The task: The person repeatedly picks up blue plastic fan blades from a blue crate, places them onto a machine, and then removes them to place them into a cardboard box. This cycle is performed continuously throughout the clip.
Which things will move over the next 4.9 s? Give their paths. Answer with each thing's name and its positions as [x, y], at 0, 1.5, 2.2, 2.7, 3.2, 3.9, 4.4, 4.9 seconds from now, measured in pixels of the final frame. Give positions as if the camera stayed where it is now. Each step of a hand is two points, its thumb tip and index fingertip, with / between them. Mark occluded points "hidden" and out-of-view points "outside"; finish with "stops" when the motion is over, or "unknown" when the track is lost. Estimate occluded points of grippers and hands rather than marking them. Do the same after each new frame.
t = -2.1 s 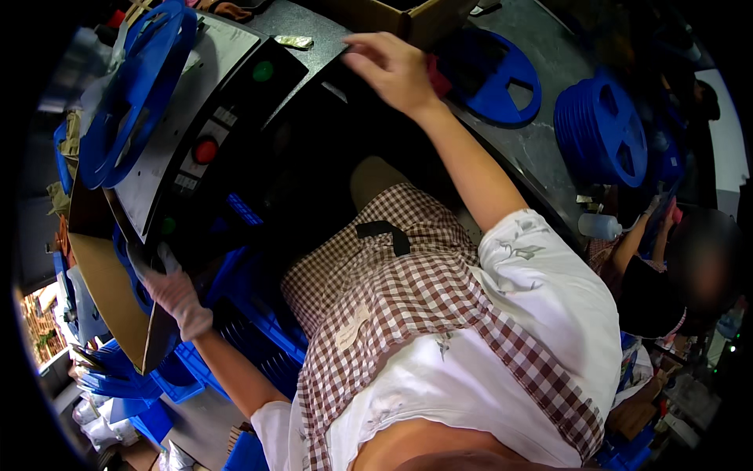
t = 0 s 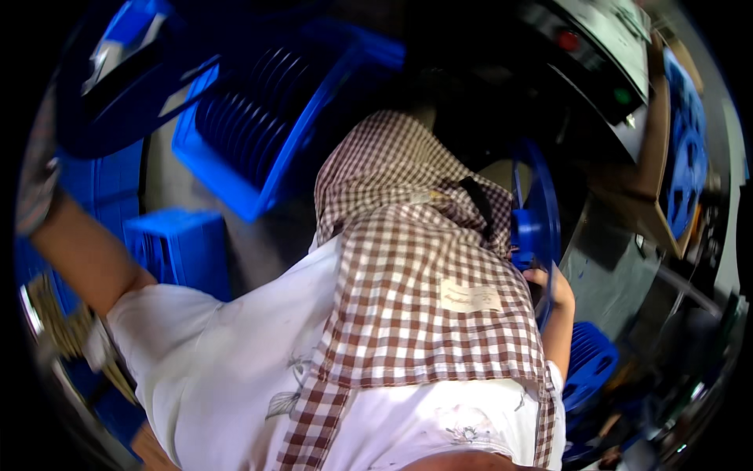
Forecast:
blue reel half with raised hub: [533, 233] [614, 237] [666, 276] [685, 171] [688, 227] [587, 30] [706, 179] [643, 171]
flat blue reel half with cutouts: hidden outside outside outside [672, 149] [485, 66] [532, 26] [657, 143]
right hand: [526, 274]/[521, 235] [603, 288]/[583, 220] [631, 331]/[619, 243] [667, 163]/[638, 99] [666, 163]/[656, 90] [566, 112]/[603, 28] [661, 151]/[633, 73] [640, 139]/[590, 70]

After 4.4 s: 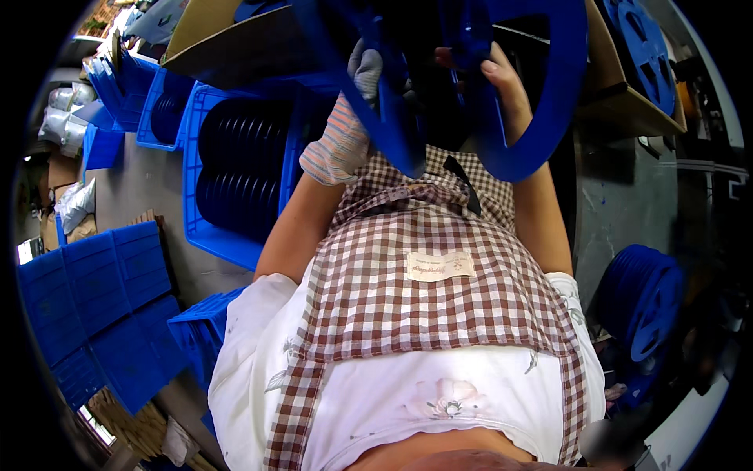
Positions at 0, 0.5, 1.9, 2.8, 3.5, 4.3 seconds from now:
blue reel half with raised hub: [494, 53] [478, 88] [440, 65] outside hidden hidden
flat blue reel half with cutouts: [371, 65] [452, 69] [365, 80] outside outside hidden
left hand: [377, 70]/[391, 49] [416, 106]/[419, 26] [369, 84]/[377, 51] outside outside [429, 96]/[449, 79]
right hand: [481, 67]/[460, 36] [488, 71]/[445, 54] [417, 57]/[424, 24] outside unknown

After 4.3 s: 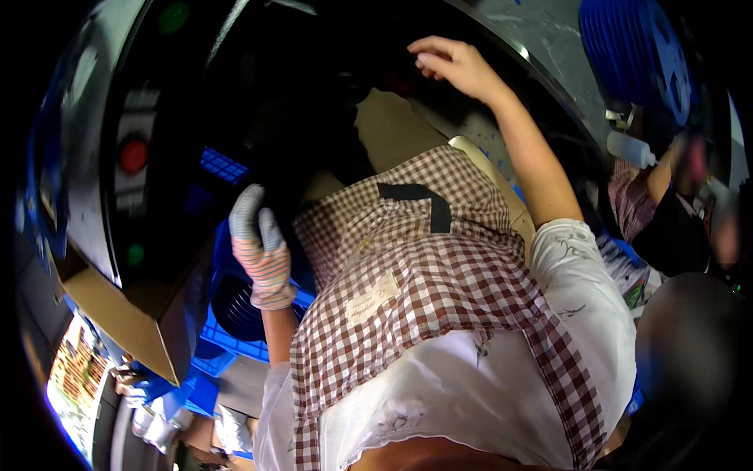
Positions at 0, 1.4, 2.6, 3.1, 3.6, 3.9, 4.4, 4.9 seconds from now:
blue reel half with raised hub: [41, 165] [41, 165] [33, 230] [166, 325] [221, 352] [253, 354] [178, 340] [199, 339]
flat blue reel half with cutouts: [53, 177] [53, 177] [51, 158] [178, 273] [232, 314] [270, 324] [188, 291] [206, 300]
pink cloth: hidden [479, 34] [196, 420] stops
left hand: [256, 213]/[246, 195] [334, 261]/[332, 248] [311, 367]/[299, 364] [314, 323]/[307, 315] [296, 316]/[289, 307] [296, 314]/[286, 307] [330, 359]/[325, 354] [324, 328]/[313, 323]
right hand: [415, 56]/[407, 47] [486, 64]/[486, 60] unknown

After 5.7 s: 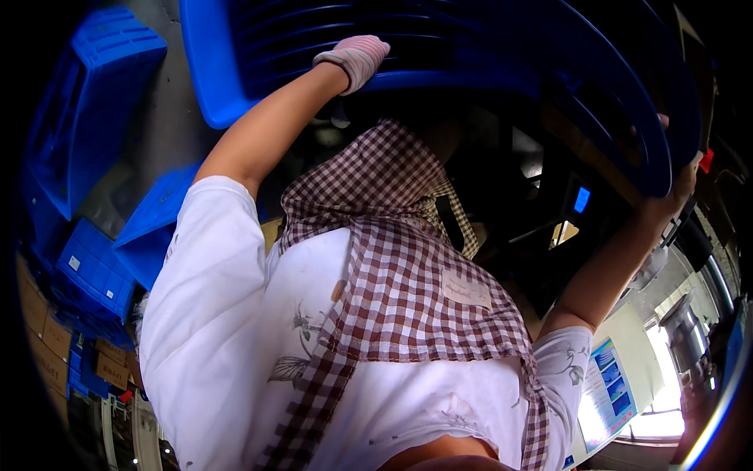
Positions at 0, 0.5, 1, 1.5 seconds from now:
blue reel half with raised hub: [629, 77] [578, 23] [408, 4] [293, 37]
flat blue reel half with cutouts: [594, 88] [554, 38] [402, 39] [292, 71]
left hand: [369, 56]/[381, 48] [467, 77]/[469, 71] [509, 98]/[493, 80] [497, 92]/[494, 82]
right hand: [657, 137]/[657, 113] [635, 45]/[625, 22] outside outside

